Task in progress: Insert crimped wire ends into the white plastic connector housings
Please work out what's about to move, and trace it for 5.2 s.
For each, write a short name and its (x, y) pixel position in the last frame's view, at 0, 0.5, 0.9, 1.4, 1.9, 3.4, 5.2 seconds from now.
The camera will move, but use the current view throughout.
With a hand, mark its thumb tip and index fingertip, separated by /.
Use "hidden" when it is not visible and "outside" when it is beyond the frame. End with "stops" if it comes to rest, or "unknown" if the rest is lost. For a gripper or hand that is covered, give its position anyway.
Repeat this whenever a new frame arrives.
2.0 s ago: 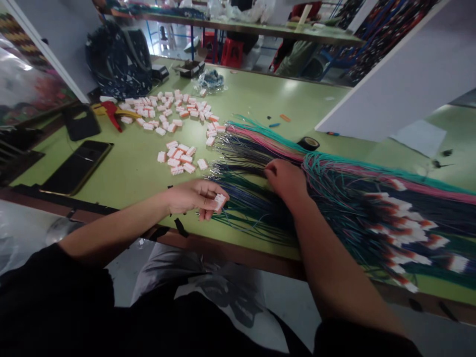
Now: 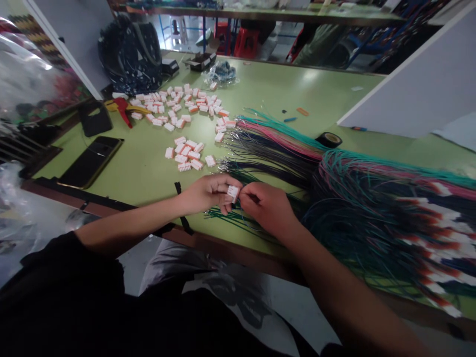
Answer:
white connector housing: (233, 192) (231, 193) (231, 192) (229, 184) stops
black crimped wire: hidden hidden (291, 160) (311, 151) (279, 158) (241, 182) hidden
left hand: (235, 200)/(238, 190) (234, 202)/(239, 191) (233, 200)/(238, 189) (231, 193)/(236, 182) (232, 190)/(236, 180) stops
right hand: (243, 195)/(243, 204) (287, 160)/(278, 166) (292, 161)/(290, 161) (306, 150)/(302, 147) (285, 158)/(280, 163) (243, 179)/(243, 187) (303, 134)/(292, 137)

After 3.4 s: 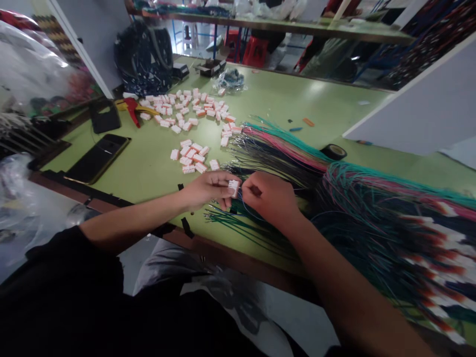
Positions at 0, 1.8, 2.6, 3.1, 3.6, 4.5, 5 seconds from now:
gray crimped wire: hidden (328, 138) (256, 184) (256, 185) (252, 188) (245, 190) (246, 191)
right hand: (246, 185)/(246, 194) (308, 145)/(297, 147) (253, 183)/(249, 189) (258, 186)/(253, 188) (255, 187)/(253, 194) (247, 187)/(245, 194) (253, 183)/(251, 189)

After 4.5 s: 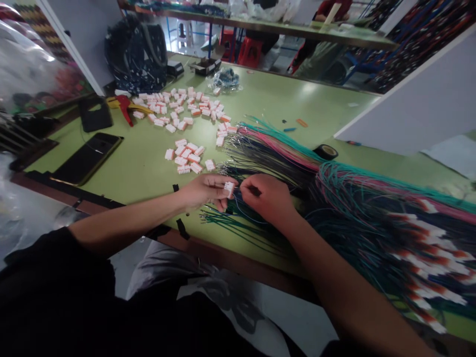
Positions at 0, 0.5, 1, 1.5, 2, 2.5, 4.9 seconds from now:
pink crimped wire: hidden hidden (297, 159) (309, 157) (301, 157) (264, 188) (282, 189)
left hand: (231, 196)/(240, 186) (232, 199)/(241, 189) (233, 206)/(242, 196) (233, 203)/(241, 194) (232, 199)/(237, 185) (236, 199)/(235, 187) (236, 199)/(237, 189)
right hand: (242, 187)/(241, 194) (249, 182)/(246, 189) (296, 161)/(292, 165) (311, 152)/(304, 152) (302, 156)/(295, 153) (250, 185)/(246, 190) (351, 138)/(342, 141)

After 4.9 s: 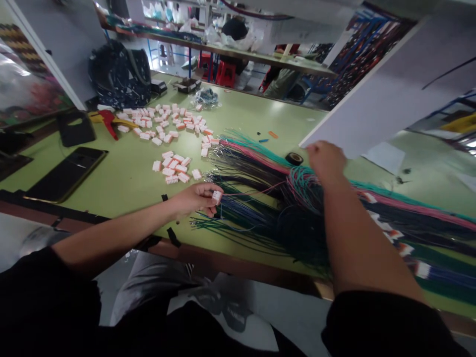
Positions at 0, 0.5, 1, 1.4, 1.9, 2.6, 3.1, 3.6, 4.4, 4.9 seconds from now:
white connector housing: (217, 196) (216, 195) (216, 195) (216, 194) (216, 195) (217, 197) (216, 200) (219, 192) (276, 157) (267, 146)
teal crimped wire: (307, 151) (266, 176) (272, 182) (273, 185) (273, 186) (271, 187) (270, 190) (270, 188) hidden hidden
left hand: (222, 204)/(222, 194) (223, 198)/(220, 194) (221, 199)/(220, 194) (221, 200)/(219, 195) (222, 200)/(220, 195) (222, 203)/(220, 197) (219, 202)/(220, 198) (219, 195)/(225, 188) (270, 165)/(273, 165) (274, 163)/(271, 178)
right hand: (309, 147)/(304, 149) (250, 179)/(243, 182) (229, 188)/(224, 193) (233, 191)/(231, 198) (234, 192)/(231, 199) (225, 197)/(224, 204) (224, 195)/(221, 202) (219, 205)/(218, 188) (251, 184)/(246, 177) (257, 170)/(254, 181)

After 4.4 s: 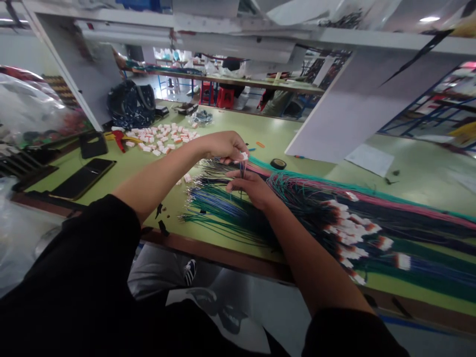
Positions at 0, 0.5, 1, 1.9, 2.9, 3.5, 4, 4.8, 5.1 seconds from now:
white connector housing: (244, 156) (241, 150) (266, 159) (263, 170) (259, 168) (274, 167) (284, 173) (284, 166) (292, 180)
black tape roll: (278, 164) (278, 164) (279, 164) (280, 165) (257, 198) (272, 196) (270, 192) (273, 187) (276, 179)
left hand: (241, 163)/(242, 162) (248, 163)/(246, 175) unknown
right hand: (229, 180)/(227, 176) (236, 170)/(235, 179) (262, 164)/(257, 159) (284, 161)/(279, 165) (258, 200)/(248, 189) (276, 186)/(272, 184) (267, 185)/(261, 179) (269, 186)/(270, 175) (271, 187)/(266, 185)

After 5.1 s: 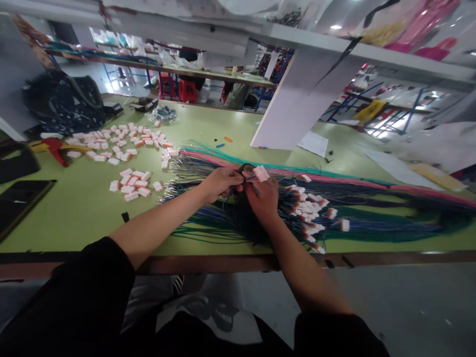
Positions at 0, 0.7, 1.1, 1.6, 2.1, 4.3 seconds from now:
white connector housing: (261, 174) (270, 177) (259, 178) (251, 167) hidden hidden
black tape roll: (247, 173) (248, 181) (245, 183) (240, 189) (228, 199) hidden
right hand: (243, 182)/(238, 180) (253, 177)/(250, 174) (247, 179)/(245, 172) (238, 183)/(235, 188) (230, 203)/(223, 206) (216, 148)/(214, 145)

